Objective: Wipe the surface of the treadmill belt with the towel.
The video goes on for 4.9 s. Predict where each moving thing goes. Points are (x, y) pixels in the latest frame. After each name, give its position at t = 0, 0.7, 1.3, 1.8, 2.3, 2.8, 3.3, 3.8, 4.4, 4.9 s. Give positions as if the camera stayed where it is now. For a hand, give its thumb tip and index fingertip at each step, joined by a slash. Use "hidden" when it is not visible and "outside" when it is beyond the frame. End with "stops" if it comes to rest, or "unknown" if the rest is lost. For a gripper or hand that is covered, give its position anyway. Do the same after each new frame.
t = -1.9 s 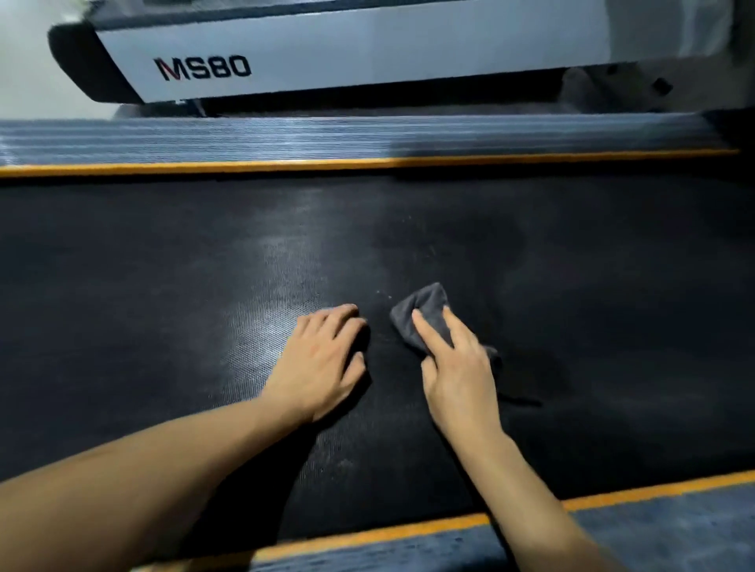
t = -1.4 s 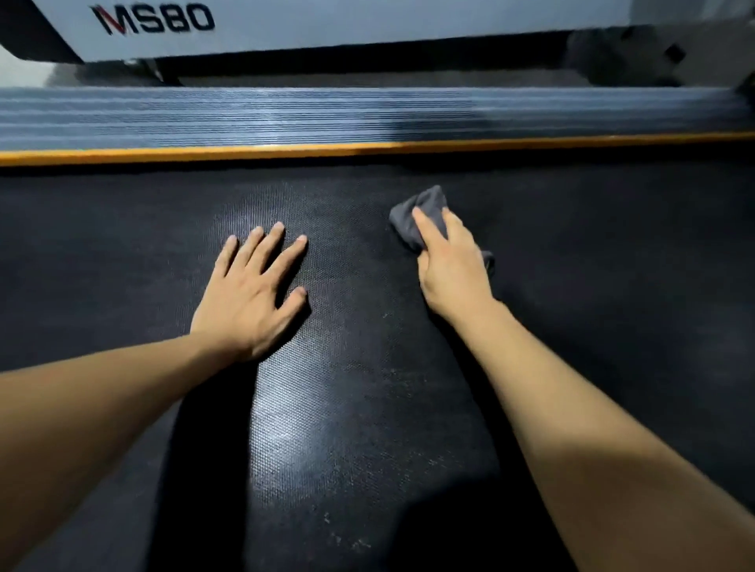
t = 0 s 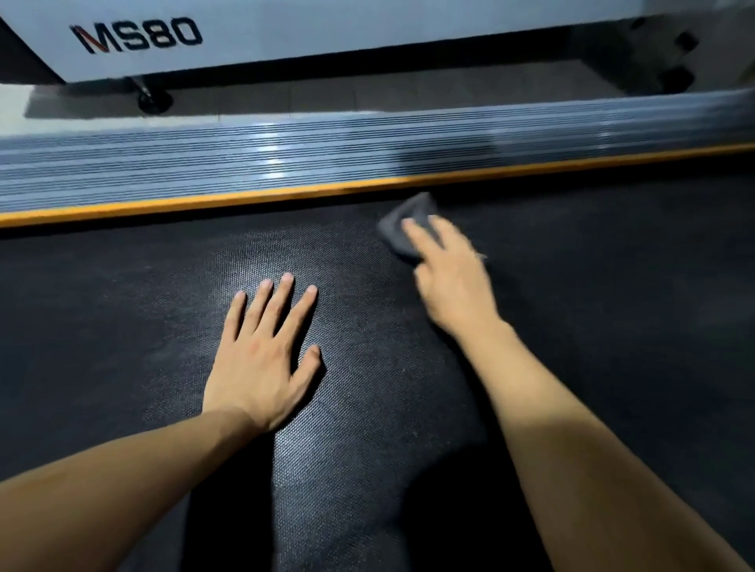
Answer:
small gray towel: (410, 226) (513, 255) (522, 293) (405, 338) (344, 400) (417, 397) (567, 422) (484, 507) (626, 449) (353, 537)
left hand: (314, 343)/(310, 288) (312, 342)/(308, 288) (307, 340)/(307, 288) (308, 339)/(307, 289) (307, 336)/(307, 289) (308, 336)/(308, 290) (307, 339)/(309, 292) outside/(284, 522) outside/(290, 510) outside/(290, 512)
right hand: (428, 267)/(420, 225) (509, 292)/(510, 249) (511, 335)/(517, 288) (420, 390)/(413, 334) (354, 461)/(344, 398) (413, 461)/(424, 402) (559, 464)/(570, 410) (474, 551)/(481, 483) (609, 478)/(635, 432) outside/(357, 524)

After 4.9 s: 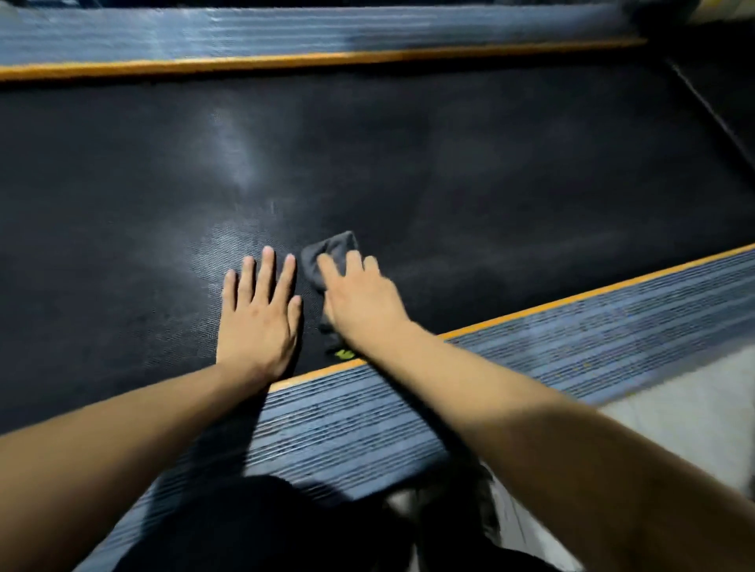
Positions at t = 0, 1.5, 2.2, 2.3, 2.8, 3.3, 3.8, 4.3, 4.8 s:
small gray towel: (329, 262) (268, 95) (207, 99) (120, 135) (249, 127) (318, 145) (187, 186) (158, 218) (277, 212)
left hand: (293, 298)/(284, 259) (151, 227)/(139, 188) (149, 220)/(136, 181) (146, 220)/(128, 182) (130, 218)/(102, 186) (124, 218)/(97, 191) (141, 273)/(117, 235) (116, 318)/(100, 273) (113, 315)/(98, 272)
right hand: (332, 297)/(331, 256) (258, 116)/(266, 94) (212, 132)/(210, 109) (138, 162)/(124, 131) (245, 160)/(248, 130) (317, 169)/(320, 139) (215, 218)/(194, 182) (181, 258)/(167, 210) (274, 256)/(276, 215)

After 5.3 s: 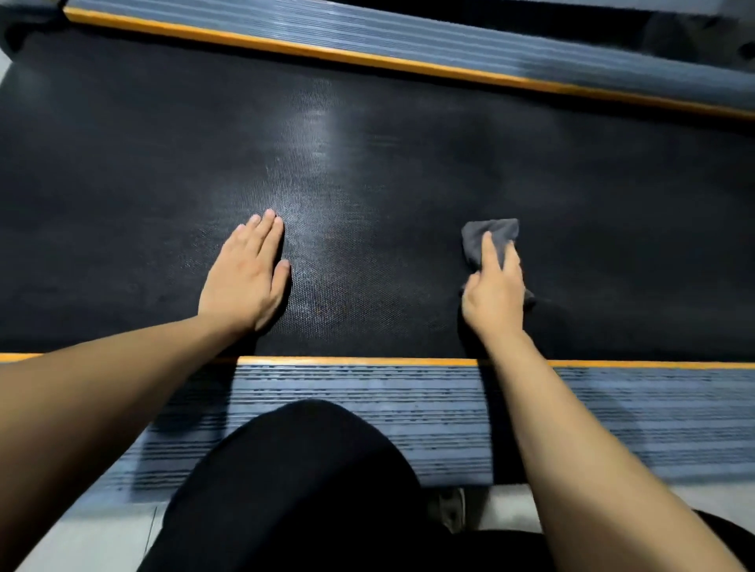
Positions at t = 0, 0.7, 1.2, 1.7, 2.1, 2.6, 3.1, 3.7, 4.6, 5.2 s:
small gray towel: (490, 243) (479, 262) (279, 283) (504, 288) (288, 277) (298, 151) (324, 74) (345, 77) (290, 100) (339, 136)
left hand: (285, 260)/(275, 221) (280, 260)/(274, 224) (241, 328)/(233, 268) (247, 328)/(230, 266) (249, 326)/(229, 263) (211, 244)/(204, 224) (206, 192)/(196, 152) (207, 188)/(198, 148) (137, 240)/(138, 197) (135, 238)/(140, 201)
right hand: (479, 275)/(495, 238) (479, 285)/(484, 252) (288, 310)/(292, 274) (502, 310)/(515, 286) (292, 313)/(291, 282) (295, 172)/(300, 150) (314, 90)/(323, 78) (342, 101)/(354, 75) (288, 131)/(293, 107) (334, 162)/(341, 132)

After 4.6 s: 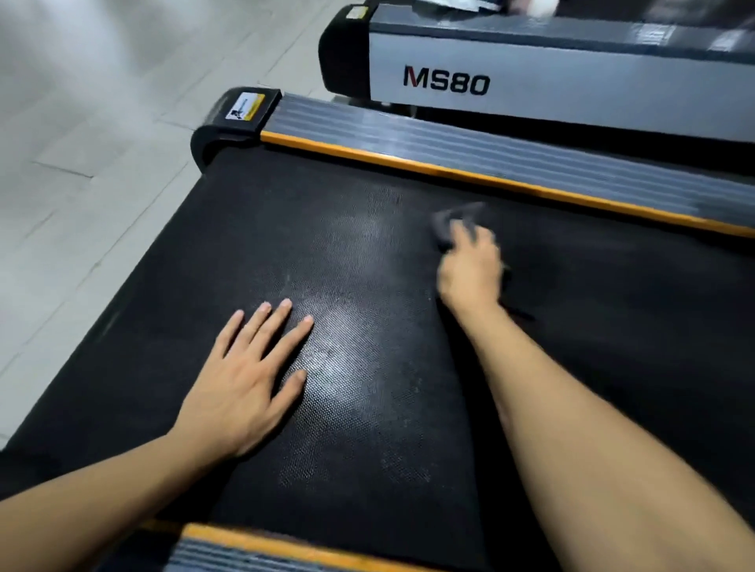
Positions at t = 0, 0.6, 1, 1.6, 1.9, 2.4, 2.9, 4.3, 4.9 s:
small gray towel: (458, 226) (508, 268) (304, 261) (320, 290) (457, 318) (275, 353) (470, 391) (245, 413) (273, 258)
left hand: (298, 370)/(304, 318) (297, 368)/(304, 321) (294, 364)/(300, 322) (275, 353)/(265, 308) (268, 355)/(261, 316) (245, 425)/(241, 372) (239, 480)/(234, 374) (235, 480)/(194, 365) (203, 384)/(190, 355)
right hand: (452, 257)/(456, 231) (499, 294)/(509, 263) (317, 297)/(304, 258) (332, 332)/(325, 288) (463, 366)/(459, 317) (289, 394)/(276, 348) (468, 426)/(465, 382) (273, 462)/(252, 413) (286, 290)/(281, 264)

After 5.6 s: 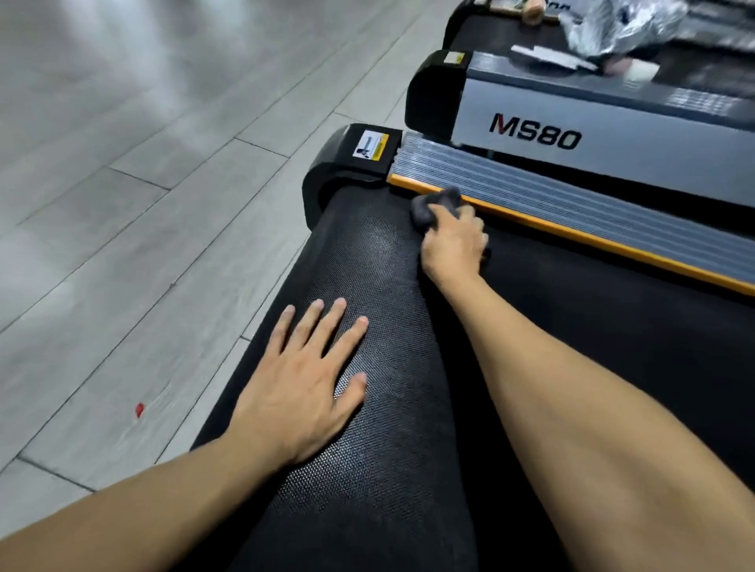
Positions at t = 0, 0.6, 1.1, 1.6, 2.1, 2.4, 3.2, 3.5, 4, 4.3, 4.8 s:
small gray towel: (434, 209) (457, 220) (435, 236) (311, 244) (359, 278) (328, 290) (244, 387) (279, 319) (215, 503) (359, 304) (360, 404)
left hand: (366, 371)/(364, 317) (367, 370)/(364, 309) (365, 369)/(366, 310) (362, 374)/(361, 318) (311, 441)/(313, 379) (313, 443)/(315, 381) (193, 453)/(222, 426) (138, 475)/(174, 425) (182, 394)/(206, 362) (249, 447)/(268, 392) (263, 459)/(271, 384)
right hand: (437, 229)/(433, 211) (467, 239)/(463, 219) (455, 271)/(436, 243) (337, 264)/(313, 247) (388, 304)/(364, 278) (361, 319)/(332, 296) (281, 420)/(245, 391) (306, 346)/(277, 317) (254, 507)/(195, 500) (383, 338)/(358, 304) (408, 439)/(370, 404)

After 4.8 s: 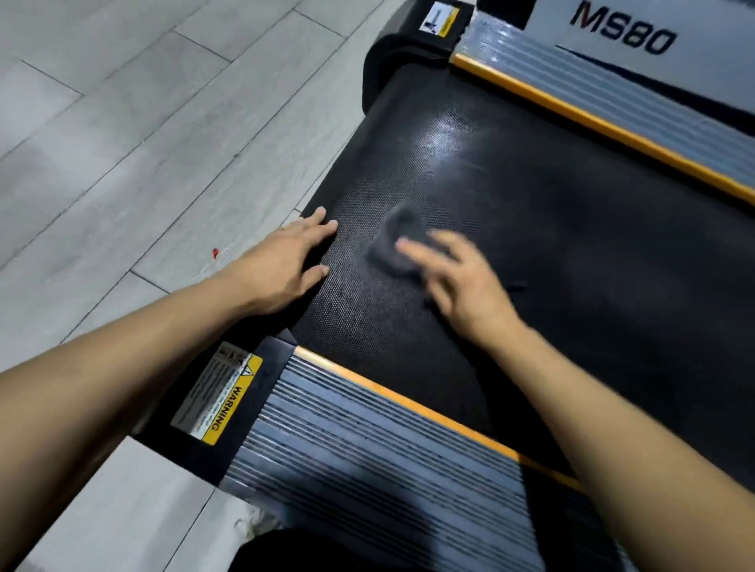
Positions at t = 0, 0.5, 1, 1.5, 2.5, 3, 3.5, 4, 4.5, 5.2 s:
small gray towel: (400, 243) (352, 336) (350, 280) (227, 276) (373, 70) (354, 108) (351, 175) (526, 139) (494, 239) (438, 321)
left hand: (325, 268)/(332, 218) (326, 272)/(330, 218) (295, 292)/(300, 280) (347, 347)/(328, 345) (349, 257)/(355, 211) (338, 281)/(336, 261) (351, 267)/(355, 217) (347, 273)/(349, 227) (347, 274)/(350, 226) (343, 272)/(343, 225)
right hand: (433, 275)/(409, 243) (384, 370)/(345, 353) (381, 306)/(352, 277) (254, 283)/(227, 289) (386, 69)/(373, 66) (378, 126)/(356, 112) (377, 205)/(356, 175) (529, 173)/(521, 147) (500, 290)/(491, 244) (437, 363)/(435, 317)

